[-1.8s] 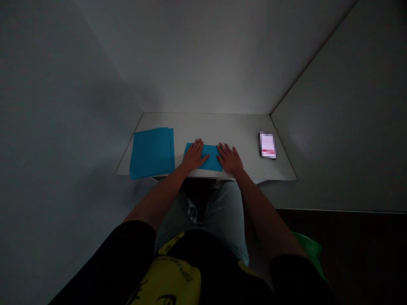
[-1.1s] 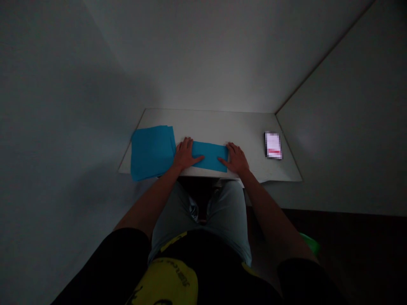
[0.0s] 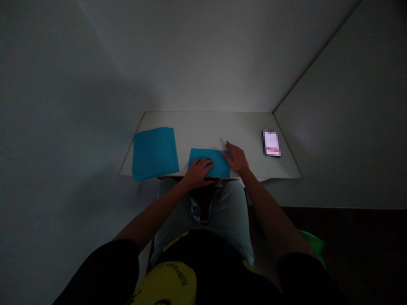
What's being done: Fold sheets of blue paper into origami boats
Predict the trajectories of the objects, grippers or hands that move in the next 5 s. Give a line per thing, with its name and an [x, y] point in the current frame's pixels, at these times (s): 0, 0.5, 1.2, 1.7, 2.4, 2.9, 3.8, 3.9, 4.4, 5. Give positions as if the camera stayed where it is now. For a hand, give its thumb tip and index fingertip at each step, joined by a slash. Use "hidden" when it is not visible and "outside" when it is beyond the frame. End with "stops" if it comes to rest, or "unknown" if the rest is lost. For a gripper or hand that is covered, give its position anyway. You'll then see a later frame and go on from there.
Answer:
blue paper sheet folded into a boat: [212, 161] [198, 150] [202, 152] [203, 152] [206, 156] [208, 160] stops
left hand: [213, 181]/[215, 166] [188, 142]/[190, 141] [209, 164]/[209, 155] [212, 166]/[210, 153] [204, 157]/[199, 147] [203, 162]/[199, 146] [210, 176]/[209, 159] [209, 176]/[210, 161] [205, 167]/[209, 160] [206, 163]/[209, 159]
right hand: [222, 153]/[226, 142] [229, 149]/[230, 141] [226, 151]/[225, 149] [220, 158]/[218, 155] [214, 162]/[210, 156] [216, 164]/[212, 158] [213, 175]/[212, 160] [214, 175]/[212, 160] [216, 166]/[211, 160] [214, 168]/[208, 162]

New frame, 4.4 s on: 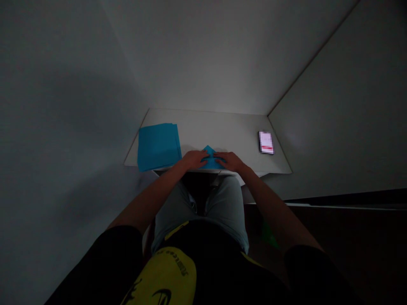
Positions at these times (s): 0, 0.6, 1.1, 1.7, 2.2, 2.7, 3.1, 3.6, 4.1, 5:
left hand: [206, 162]/[210, 156] [207, 158]/[209, 154] [208, 169]/[205, 154] [194, 171]/[200, 158] [193, 167]/[198, 164] [198, 147]/[196, 142] [197, 155]/[193, 145] [194, 160]/[196, 152] [197, 154]/[196, 153] [197, 154]/[196, 146]
right hand: [216, 161]/[211, 156] [214, 163]/[208, 157] [211, 172]/[214, 156] [218, 172]/[218, 158] [225, 169]/[222, 165] [227, 149]/[229, 153] [225, 155]/[227, 150] [226, 154]/[226, 148] [225, 154]/[224, 154] [224, 165]/[224, 162]

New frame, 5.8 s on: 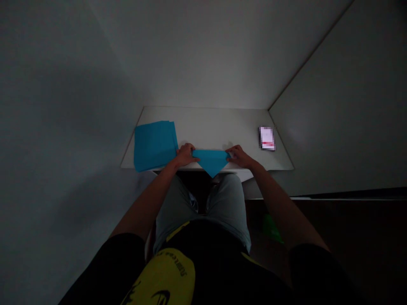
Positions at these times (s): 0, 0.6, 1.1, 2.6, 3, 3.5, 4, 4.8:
blue paper sheet folded into a boat: [212, 161] [213, 165] [211, 166] [211, 151] [211, 152] [212, 154] [212, 159] [217, 154]
left hand: [198, 160]/[194, 151] [198, 160]/[199, 157] [197, 165]/[204, 159] [197, 155]/[197, 155] [199, 159]/[200, 158] [201, 164]/[202, 159] [203, 168]/[204, 162] [210, 162]/[211, 150]
right hand: [227, 160]/[225, 152] [227, 159]/[227, 158] [222, 167]/[219, 162] [224, 155]/[226, 157] [222, 160]/[224, 157] [220, 162]/[224, 159] [220, 164]/[223, 157] [223, 157]/[225, 151]

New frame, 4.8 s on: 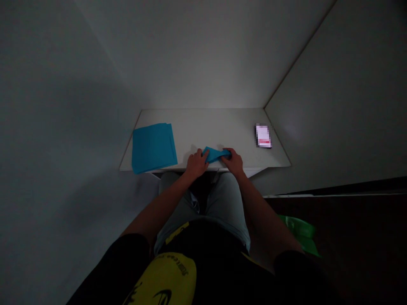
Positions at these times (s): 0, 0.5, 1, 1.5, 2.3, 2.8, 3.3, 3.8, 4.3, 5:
blue paper sheet folded into a boat: [214, 154] [212, 150] [214, 151] [213, 150] [209, 152] [208, 159] [208, 156] [207, 157] [208, 161] [207, 154]
left hand: [207, 162]/[208, 150] [206, 151]/[207, 143] [206, 156]/[208, 146] [207, 153]/[210, 144] [200, 150]/[203, 144] [202, 164]/[202, 159] [200, 156]/[200, 150] [197, 153]/[201, 146] [204, 173]/[208, 158] [198, 151]/[201, 149]
right hand: [220, 157]/[222, 150] [217, 154]/[218, 146] [214, 150]/[215, 148] [213, 150]/[215, 147] [215, 149]/[211, 142] [217, 164]/[214, 157] [218, 154]/[217, 151] [218, 158]/[212, 150] [213, 173]/[211, 158] [216, 150]/[214, 149]

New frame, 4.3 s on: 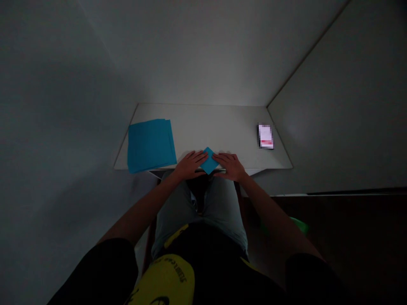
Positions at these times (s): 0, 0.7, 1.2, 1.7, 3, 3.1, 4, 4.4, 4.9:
blue paper sheet folded into a boat: [209, 160] [208, 154] [209, 155] [211, 154] [195, 143] [199, 145] [210, 146] [208, 150] [206, 150]
left hand: [204, 173]/[209, 157] [199, 150]/[201, 148] [201, 160]/[205, 154] [207, 164]/[207, 151] [188, 140]/[190, 146] [191, 141]/[193, 148] [206, 149]/[206, 142] stops
right hand: [214, 173]/[212, 157] [218, 150]/[216, 148] [215, 158]/[212, 150] [218, 160]/[221, 146] [214, 158]/[220, 145] [214, 156]/[217, 145] [208, 148]/[211, 148] [207, 151]/[208, 145] [206, 154]/[206, 144]

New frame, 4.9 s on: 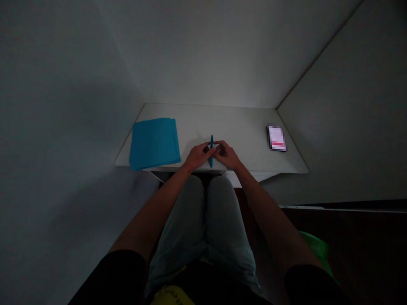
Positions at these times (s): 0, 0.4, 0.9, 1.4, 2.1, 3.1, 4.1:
blue paper sheet folded into a boat: [212, 151] [215, 150] [214, 144] [213, 146] [215, 138] [208, 142] [260, 112]
left hand: [214, 149]/[214, 144] [214, 149]/[214, 143] [205, 144]/[210, 142] [209, 143]/[209, 142] [201, 135]/[198, 141] [192, 133]/[194, 142] [196, 137]/[201, 142]
right hand: [211, 154]/[212, 145] [216, 152]/[216, 141] [223, 144]/[220, 143] [219, 143]/[219, 146] [228, 138]/[232, 141] [224, 140]/[223, 139] [252, 124]/[248, 129]

